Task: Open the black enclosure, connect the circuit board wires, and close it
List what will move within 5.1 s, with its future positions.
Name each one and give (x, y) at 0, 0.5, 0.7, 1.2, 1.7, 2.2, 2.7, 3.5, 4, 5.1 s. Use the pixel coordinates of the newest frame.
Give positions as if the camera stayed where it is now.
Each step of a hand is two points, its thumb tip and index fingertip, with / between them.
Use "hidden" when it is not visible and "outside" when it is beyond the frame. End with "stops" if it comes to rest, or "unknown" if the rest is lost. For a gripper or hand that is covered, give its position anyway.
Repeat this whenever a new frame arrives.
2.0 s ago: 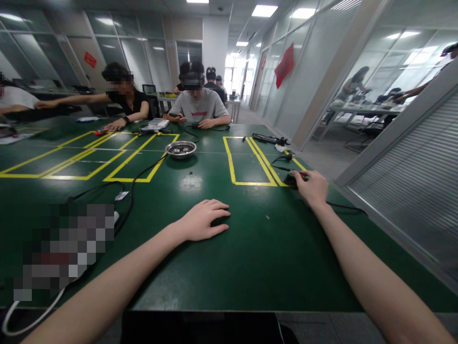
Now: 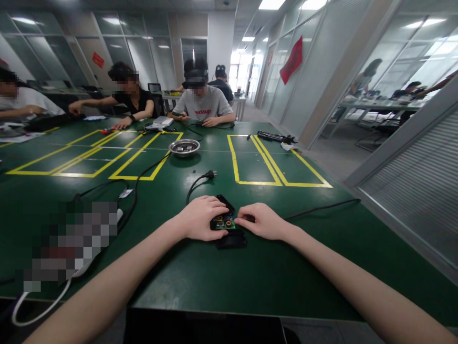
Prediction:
black enclosure base: (232, 242) (229, 229) (227, 223) (224, 221) (224, 221) (224, 221) (223, 221) (223, 214) stops
green circuit board with black power cord: (225, 223) (226, 215) (226, 209) (224, 211) (223, 215) (223, 216) (223, 217) (222, 210) stops
left hand: (227, 234)/(231, 215) (223, 220)/(232, 206) (222, 215)/(230, 203) (212, 210)/(211, 209) (212, 216)/(212, 217) (215, 217)/(211, 216) (217, 218)/(213, 216) (213, 210)/(205, 213) (212, 204)/(208, 209) (212, 202)/(209, 198)
right hand: (233, 220)/(242, 226) (234, 214)/(238, 219) (232, 210)/(236, 215) (234, 211)/(236, 217) (232, 216)/(234, 218) (231, 217)/(231, 219) (232, 218)/(230, 220) (232, 219)/(232, 215) (233, 212)/(232, 208) (237, 203)/(232, 199)

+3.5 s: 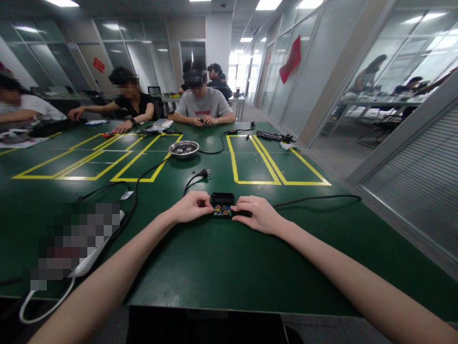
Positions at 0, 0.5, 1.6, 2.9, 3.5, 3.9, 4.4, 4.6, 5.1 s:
black enclosure lid: (223, 198) (222, 196) (222, 199) (228, 207) (228, 208) (228, 210) (230, 217) (232, 218) (226, 212)
black enclosure base: (223, 214) (222, 211) (223, 212) (229, 213) (230, 214) (229, 214) (232, 223) (234, 224) (228, 218)
left hand: (213, 210)/(205, 213) (211, 204)/(208, 209) (212, 202)/(209, 199) (220, 203)/(221, 207) (230, 217)/(211, 215) (231, 221)/(214, 214) (238, 231)/(228, 213) (239, 229)/(228, 216) (234, 226)/(222, 216)
right hand: (232, 218)/(232, 215) (233, 211)/(231, 208) (236, 202)/(231, 199) (227, 209)/(225, 207) (227, 222)/(229, 210) (232, 216)/(232, 212) (229, 208)/(234, 217) (230, 208)/(234, 215) (230, 220)/(227, 215)

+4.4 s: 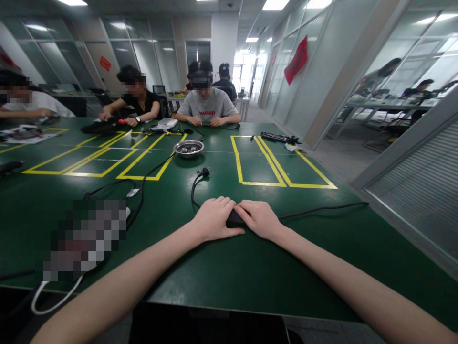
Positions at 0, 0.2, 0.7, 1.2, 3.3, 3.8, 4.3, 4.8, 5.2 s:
black enclosure lid: (235, 218) (238, 219) (232, 212) (231, 217) hidden (303, 176) (273, 192) (226, 217) (232, 205)
black enclosure base: (235, 224) (238, 224) (232, 218) (231, 222) hidden (307, 186) (282, 202) (240, 227) (239, 233)
green circuit board with black power cord: hidden hidden hidden hidden hidden (308, 180) (279, 197) (238, 220) (241, 212)
left hand: (242, 232)/(232, 214) (243, 230)/(232, 216) (238, 227)/(226, 216) (236, 233)/(225, 219) (235, 226)/(239, 215) (234, 228)/(238, 218) (234, 227)/(238, 218) (238, 230)/(236, 212) (232, 229)/(235, 208)
right hand: (234, 208)/(238, 217) (235, 208)/(238, 216) (235, 220)/(231, 216) (236, 226)/(228, 219) unknown

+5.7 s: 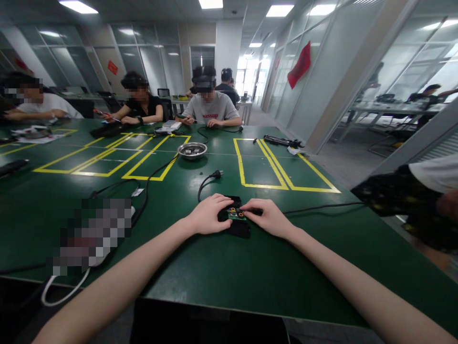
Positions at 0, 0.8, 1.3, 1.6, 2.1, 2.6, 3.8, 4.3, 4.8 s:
black enclosure base: (239, 230) (239, 230) (233, 223) (231, 214) stops
left hand: (230, 222)/(236, 205) (220, 215)/(223, 213) (225, 228)/(222, 220) (222, 218)/(219, 212) (220, 211)/(219, 212) (221, 212)/(218, 213) (219, 199)/(219, 197) stops
right hand: (244, 212)/(239, 213) (240, 213)/(238, 218) (243, 219)/(240, 221) (244, 211)/(243, 212) (242, 209)/(242, 213) (242, 209)/(241, 214) (242, 200)/(239, 199) (241, 202)/(238, 196) (241, 203)/(240, 201)

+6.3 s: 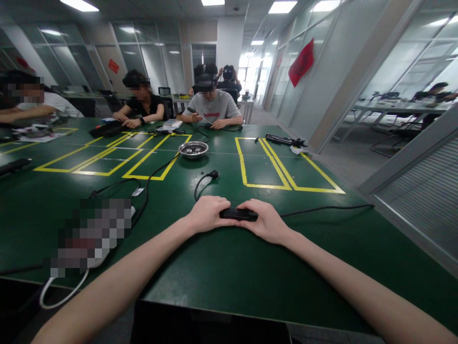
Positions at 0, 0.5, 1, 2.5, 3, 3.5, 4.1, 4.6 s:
black enclosure lid: (238, 212) (235, 212) (233, 213) hidden (311, 180) (296, 184) (231, 221) (234, 205)
black enclosure base: (238, 218) (235, 217) (233, 218) hidden hidden (307, 191) (231, 230) (231, 230)
green circuit board with black power cord: hidden hidden hidden hidden (315, 182) (310, 186) (239, 224) (235, 216)
left hand: (240, 222)/(223, 217) (239, 221)/(228, 217) (236, 217)/(229, 214) (233, 221)/(235, 218) (233, 221)/(235, 218) (233, 221)/(236, 218) (239, 239)/(238, 216) (236, 225)/(233, 214)
right hand: (236, 221)/(236, 213) (243, 210)/(233, 211) (239, 223)/(227, 207) unknown

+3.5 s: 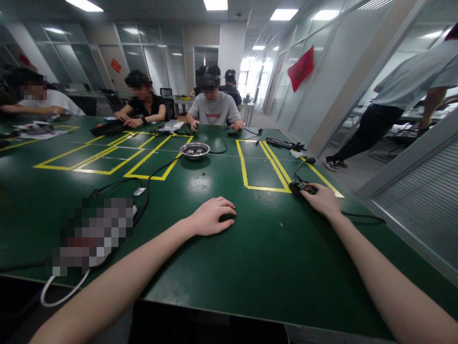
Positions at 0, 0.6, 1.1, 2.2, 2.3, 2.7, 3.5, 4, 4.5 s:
black enclosure lid: (296, 187) (231, 222) (234, 207) (230, 203) stops
black enclosure base: (306, 194) (231, 231) (231, 231) (231, 231) (231, 231) (231, 231) (231, 224) stops
green circuit board with black power cord: (308, 189) (239, 225) (235, 217) (231, 224) (231, 223) (231, 226) (231, 218) stops
left hand: (233, 222)/(236, 219) (239, 241)/(238, 218) (236, 227)/(233, 216) (225, 229)/(220, 226) (225, 229)/(220, 226) (225, 229)/(218, 228) (225, 219)/(219, 220) (222, 226)/(219, 221) (225, 222)/(222, 221)
right hand: (300, 190)/(304, 186) (239, 232)/(232, 224) (243, 218)/(241, 217) (237, 223)/(239, 230) (236, 222)/(239, 229) (237, 224)/(240, 228) (243, 217)/(237, 220) (243, 222)/(239, 219) (246, 220)/(250, 226)

